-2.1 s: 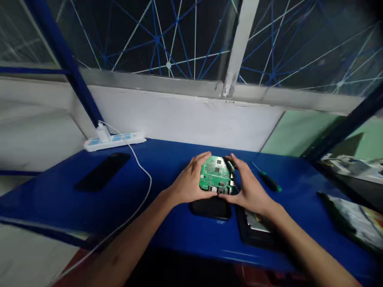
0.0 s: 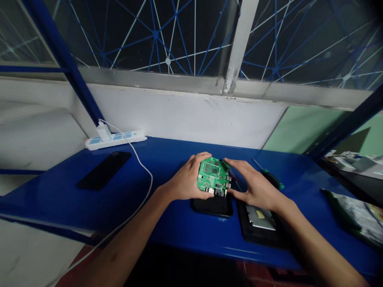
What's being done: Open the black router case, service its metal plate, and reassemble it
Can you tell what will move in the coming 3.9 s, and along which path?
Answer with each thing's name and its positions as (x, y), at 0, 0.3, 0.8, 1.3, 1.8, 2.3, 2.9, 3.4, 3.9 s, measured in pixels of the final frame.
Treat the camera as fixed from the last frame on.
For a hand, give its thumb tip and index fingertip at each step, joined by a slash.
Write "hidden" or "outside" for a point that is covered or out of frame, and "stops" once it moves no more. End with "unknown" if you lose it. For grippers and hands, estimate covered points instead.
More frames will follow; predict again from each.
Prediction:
green circuit board: (214, 177) (215, 178) (215, 188) (215, 195) (215, 194) (216, 194) (216, 196) (214, 197) (212, 208)
left hand: (210, 197)/(211, 156) (212, 200)/(214, 156) (200, 220)/(198, 165) (205, 219)/(206, 167) (205, 222)/(204, 171) (203, 223)/(203, 171) (205, 220)/(206, 179) (205, 219)/(205, 186) (207, 216)/(207, 187)
right hand: (231, 189)/(224, 160) (231, 190)/(227, 157) (230, 197)/(223, 162) (232, 200)/(222, 166) (232, 200)/(222, 167) (232, 202)/(222, 167) (228, 197)/(219, 172) (227, 193)/(218, 172) (266, 206)/(253, 176)

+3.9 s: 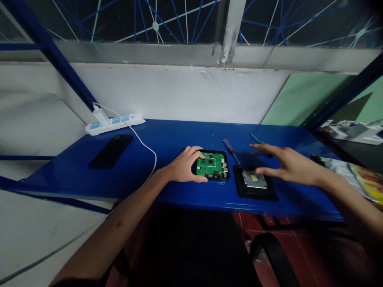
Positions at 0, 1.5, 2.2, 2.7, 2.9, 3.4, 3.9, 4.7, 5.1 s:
black router cover with metal plate: (254, 181) (219, 146) (216, 149) (215, 148) (215, 148) (215, 148) (215, 150) (211, 151) (214, 148)
left hand: (207, 182)/(206, 160) (208, 178)/(198, 138) (208, 168)/(205, 128) (209, 166)/(201, 126) (209, 165)/(201, 126) (209, 166)/(202, 128) (214, 166)/(218, 135) (215, 178)/(205, 125) (213, 168)/(200, 126)
right hand: (259, 170)/(249, 147) (222, 167)/(234, 120) (219, 169)/(226, 127) (222, 167)/(231, 126) (222, 167)/(233, 126) (222, 167)/(236, 125) (217, 170)/(230, 132) (215, 181)/(223, 132) (220, 170)/(233, 125)

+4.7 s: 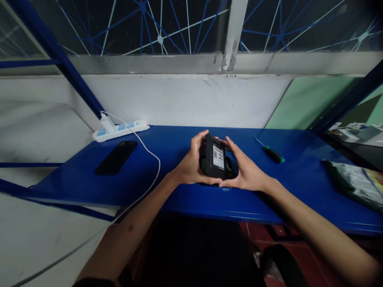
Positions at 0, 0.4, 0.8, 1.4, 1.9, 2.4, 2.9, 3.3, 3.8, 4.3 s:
black router cover with metal plate: (215, 157) (218, 154) (219, 156) (217, 157) (217, 159) (217, 166) (216, 169) stops
left hand: (220, 185)/(209, 131) (217, 175)/(203, 131) (213, 173)/(209, 135) (213, 175)/(212, 140) (213, 178)/(211, 141) (214, 186)/(213, 152) (214, 191)/(214, 158) (215, 186)/(215, 160) (214, 181)/(215, 162) (212, 180)/(213, 160)
right hand: (220, 188)/(227, 137) (225, 176)/(237, 130) (227, 178)/(236, 132) (226, 178)/(233, 134) (226, 180)/(231, 136) (227, 186)/(224, 143) (228, 188)/(222, 147) (229, 190)/(222, 149) (228, 188)/(221, 150) (227, 188)/(220, 151)

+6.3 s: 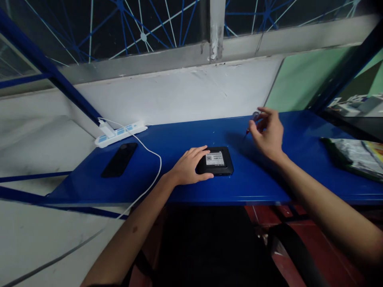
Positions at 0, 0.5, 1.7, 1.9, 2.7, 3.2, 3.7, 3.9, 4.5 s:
screwdriver with clear and red handle: (251, 127) (233, 132) (232, 131) (235, 129) (237, 137) (237, 137) (235, 138) (238, 136) (239, 136)
right hand: (250, 122)/(257, 110) (236, 132)/(237, 128) (236, 131)/(237, 127) (242, 125)/(244, 120) (242, 123)/(245, 126) (241, 123)/(245, 127) (240, 125)/(243, 127) (244, 122)/(247, 122) (244, 122)/(248, 122)

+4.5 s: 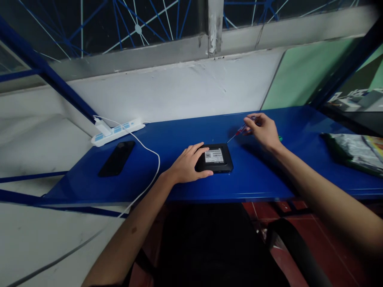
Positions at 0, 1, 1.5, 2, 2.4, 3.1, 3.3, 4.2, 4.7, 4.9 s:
screwdriver with clear and red handle: (239, 132) (235, 143) (234, 141) (228, 133) (228, 133) (220, 143) stops
right hand: (244, 118)/(247, 118) (234, 127)/(235, 130) (235, 126)/(237, 128) (235, 127)/(239, 126) (235, 126)/(239, 125) (229, 134)/(228, 131) (227, 135)/(227, 132) stops

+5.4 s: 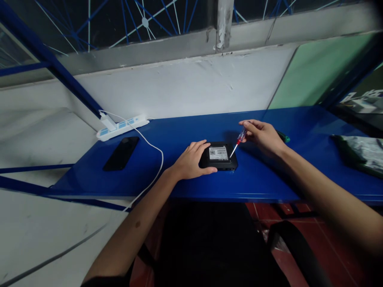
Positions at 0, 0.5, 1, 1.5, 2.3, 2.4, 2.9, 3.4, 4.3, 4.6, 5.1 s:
screwdriver with clear and red handle: (239, 141) (240, 141) (239, 142) (240, 143) (243, 134) (242, 132) stops
right hand: (242, 123)/(240, 126) (241, 123)/(240, 126) (241, 125)/(238, 126) (243, 127)/(239, 123) (250, 119)/(248, 115) (250, 119)/(250, 115) (248, 122)/(250, 112) (250, 120)/(248, 110) (246, 124)/(247, 107) (245, 124)/(248, 110) (247, 122)/(248, 112)

